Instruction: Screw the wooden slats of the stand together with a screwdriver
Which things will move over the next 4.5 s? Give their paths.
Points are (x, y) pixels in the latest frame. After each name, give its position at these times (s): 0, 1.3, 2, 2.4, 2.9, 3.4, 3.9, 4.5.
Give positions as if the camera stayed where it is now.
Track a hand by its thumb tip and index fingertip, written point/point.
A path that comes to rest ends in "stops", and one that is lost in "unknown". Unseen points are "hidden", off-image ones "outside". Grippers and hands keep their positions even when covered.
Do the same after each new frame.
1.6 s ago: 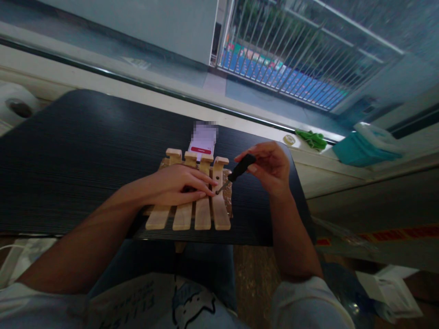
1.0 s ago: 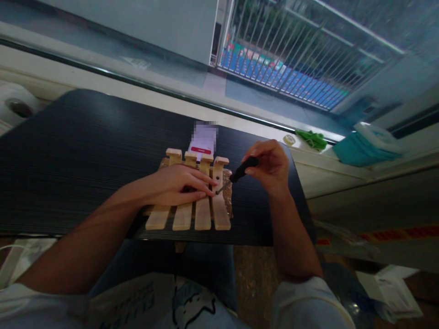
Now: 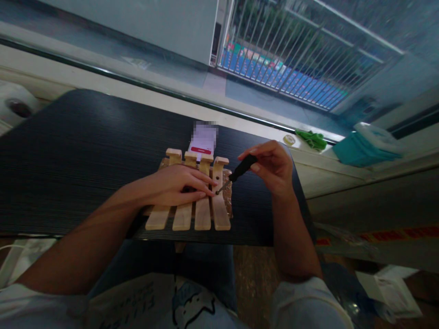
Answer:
right hand: (248, 166)/(250, 154) (247, 168)/(245, 157) (243, 174)/(253, 159) (242, 172)/(253, 160) (247, 169)/(247, 156) (244, 171)/(248, 157) (243, 172)/(252, 159) (247, 167)/(248, 156)

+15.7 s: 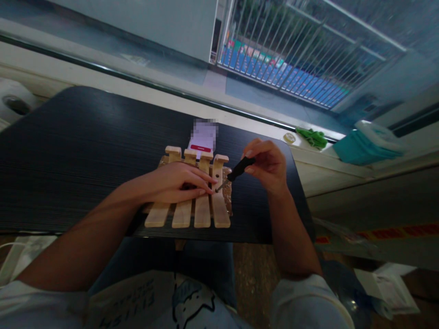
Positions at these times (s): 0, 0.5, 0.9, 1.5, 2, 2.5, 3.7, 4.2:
right hand: (243, 170)/(246, 157) (241, 168)/(240, 151) (241, 169)/(249, 155) (242, 166)/(243, 155) (240, 167)/(240, 149) (240, 170)/(244, 155) (242, 167)/(241, 151) (242, 167)/(244, 155)

